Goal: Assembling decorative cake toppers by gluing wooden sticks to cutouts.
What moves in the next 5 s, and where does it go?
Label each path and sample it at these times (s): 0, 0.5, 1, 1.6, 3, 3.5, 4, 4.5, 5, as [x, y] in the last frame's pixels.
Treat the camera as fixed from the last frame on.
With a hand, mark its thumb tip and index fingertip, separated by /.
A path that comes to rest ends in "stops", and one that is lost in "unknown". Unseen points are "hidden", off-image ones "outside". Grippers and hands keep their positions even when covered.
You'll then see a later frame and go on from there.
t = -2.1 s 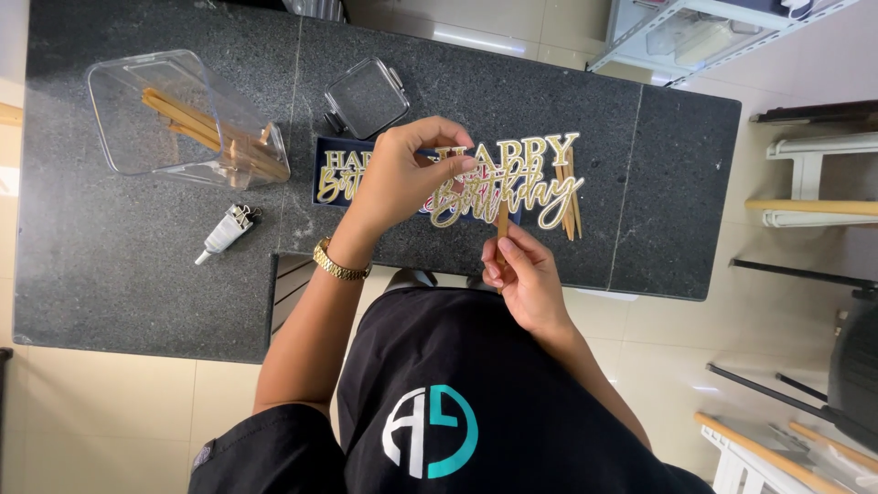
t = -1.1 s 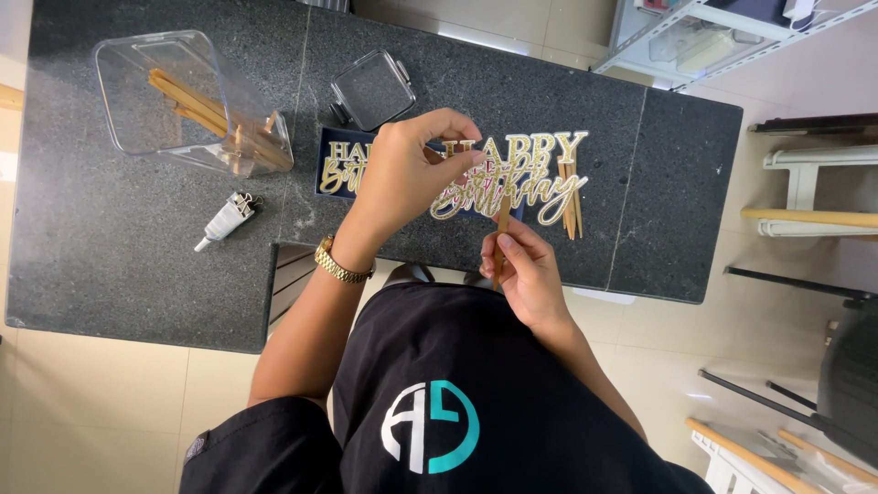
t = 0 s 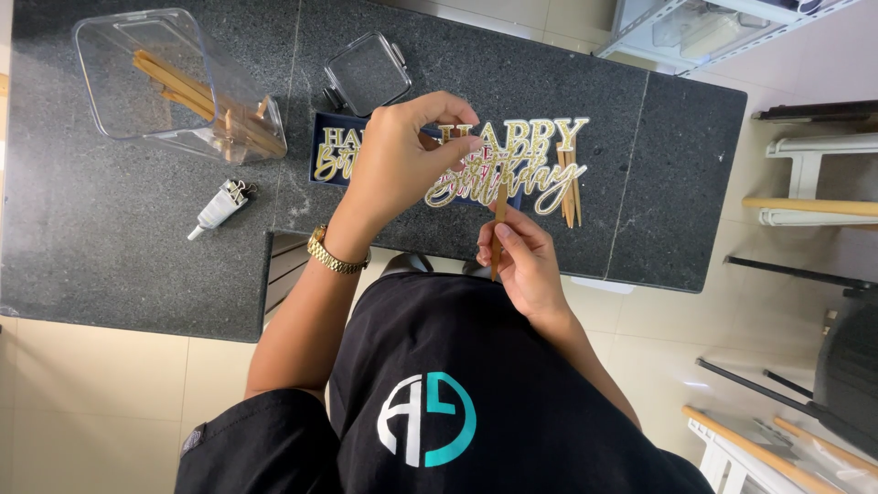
gold Happy Birthday cutout: [508, 163] [430, 156] [467, 170] [465, 180] [465, 180] [465, 180] [465, 180] [463, 175] [479, 117]
short flat wooden stick: [499, 226] [566, 184] [583, 177] [585, 194] stops
long flat wooden stick: hidden hidden hidden hidden [215, 33] [545, 210] [542, 232] [534, 233] [504, 212]
left hand: [475, 142]/[473, 128] [409, 148]/[402, 132] [441, 152]/[449, 141] [298, 118]/[287, 85] [66, 102]/[63, 111] [427, 192]/[416, 172] [457, 175]/[424, 165] [447, 184]/[422, 172] [462, 136]/[449, 109]
right hand: [499, 229]/[486, 205] [561, 208]/[558, 193] [584, 191]/[592, 179] [589, 153]/[601, 122] [323, 203]/[309, 180] [532, 217]/[525, 207] [540, 235]/[537, 220] [532, 237]/[528, 225] [503, 216]/[497, 200]

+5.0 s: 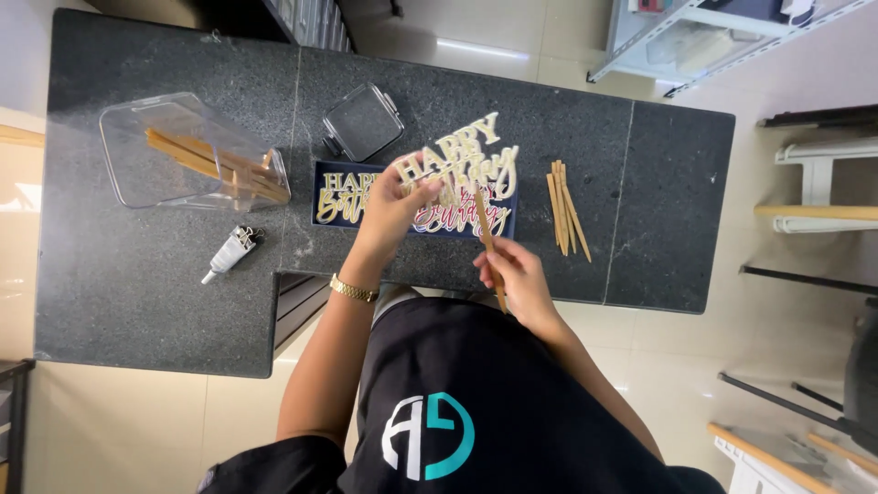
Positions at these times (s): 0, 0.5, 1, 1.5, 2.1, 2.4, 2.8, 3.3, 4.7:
gold Happy Birthday cutout: [461, 162] [482, 163] [487, 164] [489, 161] [482, 146] [485, 148] [486, 148] [429, 138] [325, 217]
long flat wooden stick: [490, 250] [486, 232] [485, 235] [484, 233] [481, 225] [481, 227] [480, 228] [468, 221] [159, 162]
left hand: [440, 187]/[428, 161] [469, 182]/[448, 161] [470, 183]/[452, 169] [466, 177]/[448, 166] [460, 164]/[441, 151] [458, 165]/[440, 151] [460, 165]/[443, 153] [405, 162]/[382, 154] [291, 218]/[280, 212]
right hand: [488, 253]/[482, 238] [480, 231]/[477, 208] [477, 232]/[474, 207] [478, 230]/[473, 205] [473, 234]/[467, 210] [473, 235]/[467, 210] [472, 236]/[467, 212] [457, 233]/[451, 217] [576, 217]/[586, 218]

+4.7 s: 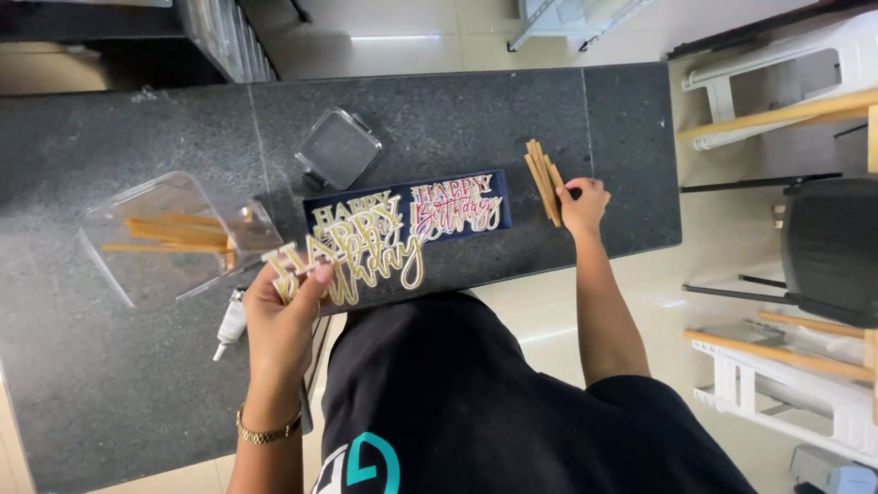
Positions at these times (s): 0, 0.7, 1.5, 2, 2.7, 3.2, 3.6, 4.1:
gold Happy Birthday cutout: [350, 257] [522, 176] [534, 185] [533, 189] [539, 188] [548, 212] [537, 215] [537, 209]
pointed gold-faced stick: [558, 185] [531, 245] [535, 247] [535, 245] [538, 250] [568, 206] [591, 227] [587, 233]
left hand: [334, 270]/[318, 267] [520, 200]/[492, 188] [527, 208]/[504, 193] [525, 210]/[504, 193] [524, 210]/[509, 193] [501, 237]/[528, 205] [528, 249]/[522, 235] [526, 242]/[522, 237]
right hand: [558, 187]/[567, 187] [528, 233]/[526, 221] [535, 237]/[531, 226] [536, 233]/[532, 223] [534, 222]/[529, 216] [559, 210]/[569, 204] [563, 225]/[561, 236] [591, 229]/[587, 232]

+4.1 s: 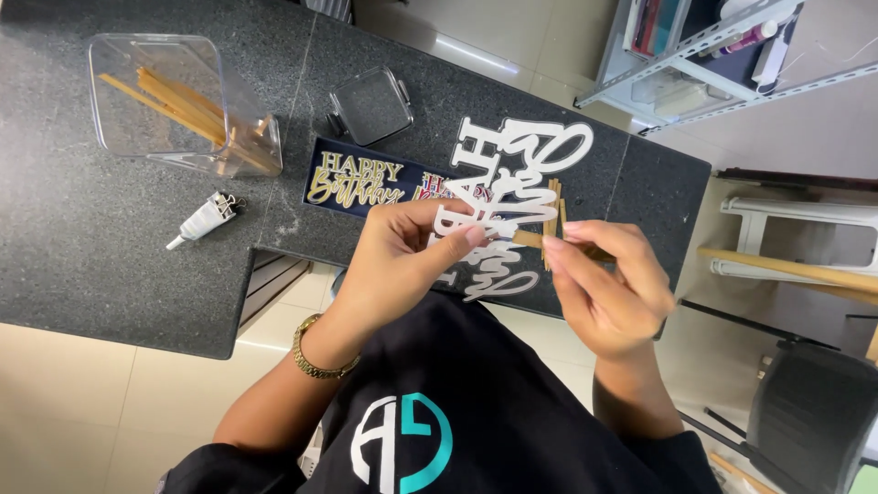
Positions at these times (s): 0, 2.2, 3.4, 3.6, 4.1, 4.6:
gold Happy Birthday cutout: [510, 199] [501, 178] [502, 224] [510, 230] [494, 209] [479, 229]
pointed gold-faced stick: [549, 243] [493, 291] [574, 204] [626, 215] [687, 233] hidden
bunch of wooden sticks: [554, 210] [554, 210] [580, 200] [631, 214] [656, 229] [659, 251]
left hand: [486, 227]/[485, 222] [462, 224]/[469, 222] [500, 233]/[490, 213] [511, 244]/[501, 225] [478, 220]/[491, 214] [488, 259]/[508, 228]
right hand: [555, 242]/[549, 242] [559, 296]/[548, 282] [580, 215]/[584, 219] [623, 231]/[630, 232] [659, 240]/[678, 249] [666, 269]/[648, 267]

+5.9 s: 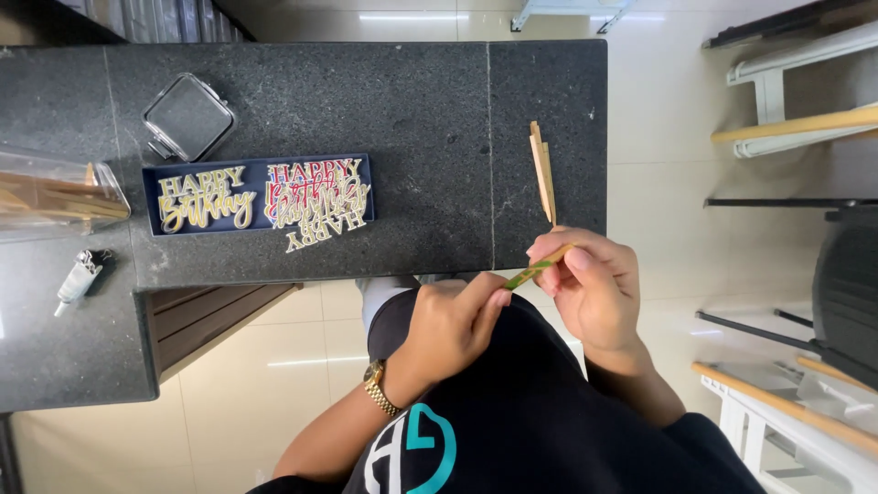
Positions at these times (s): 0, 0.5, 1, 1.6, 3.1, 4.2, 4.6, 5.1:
pointed gold-faced stick: [532, 272] [545, 288] [544, 292] [545, 299] [543, 297] [542, 313] [543, 322] [539, 323]
left hand: [502, 294]/[508, 294] [513, 307]/[518, 306] [514, 312]/[517, 309] [519, 314]/[520, 310] [520, 310]/[522, 306] [520, 326]/[522, 319] [522, 334]/[523, 327] [519, 334]/[520, 329]
right hand: [567, 253]/[533, 254] [591, 272]/[541, 275] [589, 271]/[546, 286] [595, 279]/[550, 293] [592, 282]/[553, 296] [596, 298]/[553, 315] [595, 308]/[554, 325] [585, 312]/[547, 325]

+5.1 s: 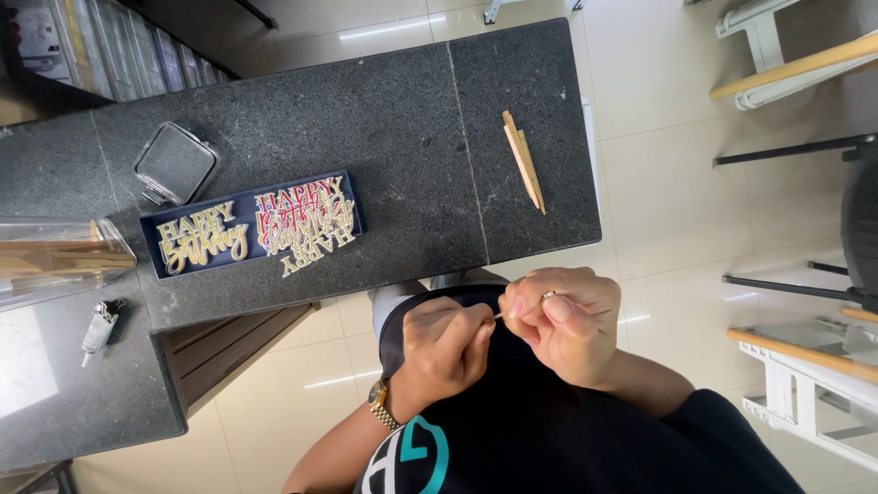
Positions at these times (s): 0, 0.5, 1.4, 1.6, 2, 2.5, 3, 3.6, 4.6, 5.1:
pointed gold-faced stick: [508, 312] [505, 283] [444, 229] [411, 207] [363, 179] [333, 181] [498, 253] [499, 265] [502, 273] [505, 276]
brown backing paper strip: hidden hidden hidden [430, 277] [415, 300] [456, 333] [516, 268] [517, 287] [517, 298] [518, 301]
left hand: [490, 325]/[496, 320] [486, 305]/[492, 303] [423, 253]/[452, 276] [397, 230]/[432, 256] [355, 193]/[382, 204] [329, 188]/[356, 196] [476, 250]/[485, 293] [485, 258]/[479, 302] [489, 262]/[484, 314] [492, 264]/[487, 319]
right hand: [546, 295]/[514, 313] [536, 279]/[533, 260] [453, 277]/[454, 281] [436, 301]/[437, 305] [440, 352]/[453, 351] [479, 344]/[481, 346] [523, 216]/[492, 204] [525, 241]/[498, 241] [532, 256]/[504, 253] [535, 260]/[507, 263]

